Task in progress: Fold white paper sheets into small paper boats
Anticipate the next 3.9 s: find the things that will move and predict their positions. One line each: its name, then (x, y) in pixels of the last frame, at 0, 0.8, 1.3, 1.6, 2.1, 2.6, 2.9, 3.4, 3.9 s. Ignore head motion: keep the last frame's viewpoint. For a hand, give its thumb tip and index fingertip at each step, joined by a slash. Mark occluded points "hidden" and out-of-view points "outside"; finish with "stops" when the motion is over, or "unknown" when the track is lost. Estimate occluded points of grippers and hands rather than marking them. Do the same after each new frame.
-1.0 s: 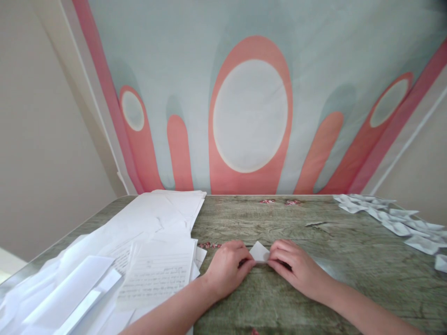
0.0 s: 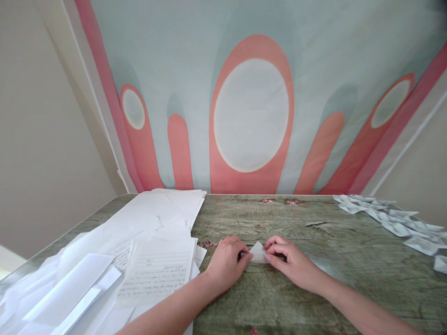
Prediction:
left hand: (250, 255)/(248, 258) (249, 257)/(250, 253) (273, 296)/(266, 260) (276, 302)/(265, 259) (277, 305)/(266, 259) (273, 303)/(268, 261) (274, 303)/(267, 260) (270, 293)/(263, 255) (270, 289)/(261, 254)
right hand: (267, 256)/(270, 265) (268, 257)/(273, 263) (268, 257)/(272, 263) (269, 257)/(273, 262) (269, 256)/(272, 261) (269, 257)/(272, 261) (269, 256)/(272, 260) (273, 255)/(266, 250) (271, 261)/(258, 254)

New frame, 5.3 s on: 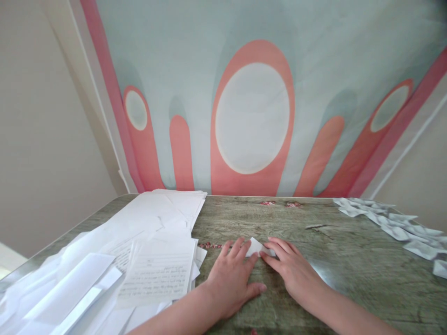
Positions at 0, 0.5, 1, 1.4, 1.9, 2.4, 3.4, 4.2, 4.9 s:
small folded white paper: (254, 248) (252, 249) (253, 249) (254, 248) (253, 249) (253, 247) (258, 247) (262, 240) (262, 241)
left hand: (268, 288)/(261, 255) (260, 280)/(246, 257) (254, 279)/(240, 261) (248, 271)/(243, 264) (245, 256)/(241, 255) (249, 259)/(247, 246) (252, 250)/(253, 250) (255, 244)/(254, 246) (255, 245)/(256, 246)
right hand: (273, 261)/(260, 255) (274, 262)/(260, 256) (278, 263)/(268, 255) (281, 260)/(273, 258) (282, 262)/(272, 260) (283, 262)/(271, 259) (275, 250)/(272, 251) (281, 243)/(280, 244) (279, 244)/(280, 244)

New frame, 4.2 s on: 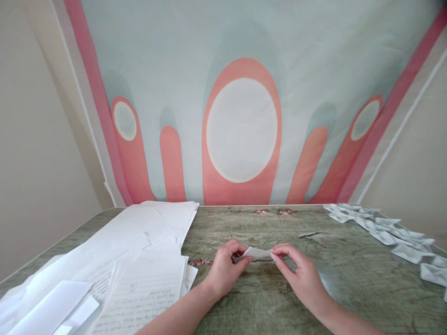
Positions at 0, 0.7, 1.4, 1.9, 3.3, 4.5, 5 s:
small folded white paper: (256, 254) (257, 254) (260, 257) (260, 256) (260, 242) stops
left hand: (249, 258)/(249, 261) (250, 259)/(250, 261) (252, 261)/(255, 262) (250, 260)/(256, 260) (241, 247)/(241, 242) (242, 246)/(243, 246) (243, 247)/(243, 251)

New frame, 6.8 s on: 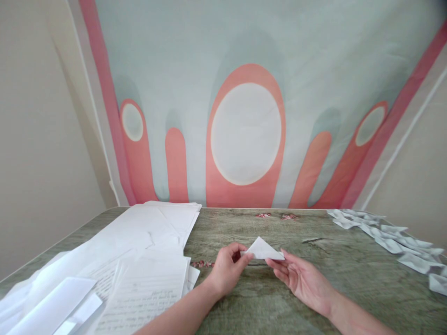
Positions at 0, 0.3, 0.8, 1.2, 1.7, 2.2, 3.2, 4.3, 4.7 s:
left hand: (253, 256)/(250, 260) (252, 254)/(249, 259) (252, 252)/(249, 259) (253, 251)/(250, 257) (250, 248)/(249, 254) (243, 240)/(248, 255) (250, 250)/(251, 262) (252, 250)/(251, 266) (249, 247)/(248, 262)
right hand: (280, 253)/(275, 256) (281, 256)/(277, 258) (278, 256)/(271, 259) (278, 255)/(278, 267) (279, 256)/(278, 265) (276, 255)/(275, 265) (276, 258)/(275, 268) (277, 258)/(277, 271) (283, 250)/(276, 263)

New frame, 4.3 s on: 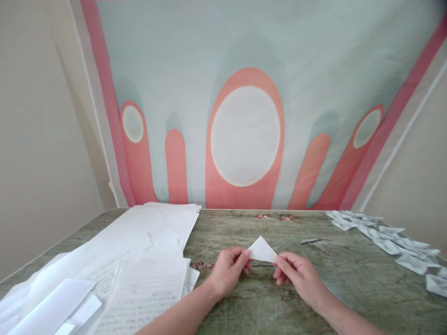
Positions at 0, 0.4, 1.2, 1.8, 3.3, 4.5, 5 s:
small folded white paper: (261, 251) (260, 248) (261, 251) (261, 250) (271, 258) (265, 270) (262, 277)
left hand: (251, 252)/(250, 267) (248, 248)/(247, 263) (253, 255)/(251, 269) (250, 249)/(250, 266) (268, 283)/(263, 264) (258, 285)/(269, 256) (250, 276)/(266, 262)
right hand: (276, 259)/(276, 272) (282, 251)/(275, 265) (276, 257)/(274, 268) (272, 266)/(270, 266) (274, 265)/(268, 270) (272, 273)/(268, 279) (275, 273)/(260, 266)

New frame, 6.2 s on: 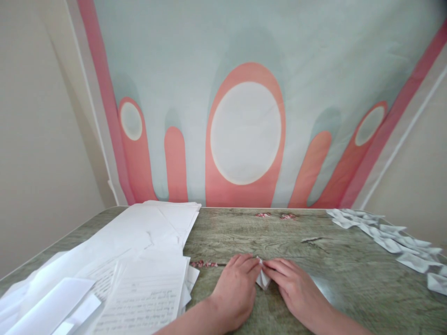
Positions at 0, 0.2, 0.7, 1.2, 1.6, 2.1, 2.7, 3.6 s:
left hand: (254, 284)/(267, 267) (255, 283)/(266, 267) (256, 283)/(265, 267) (261, 277)/(261, 258) (262, 276)/(261, 258) (255, 278)/(255, 265) (251, 276)/(252, 268) (257, 278)/(266, 272)

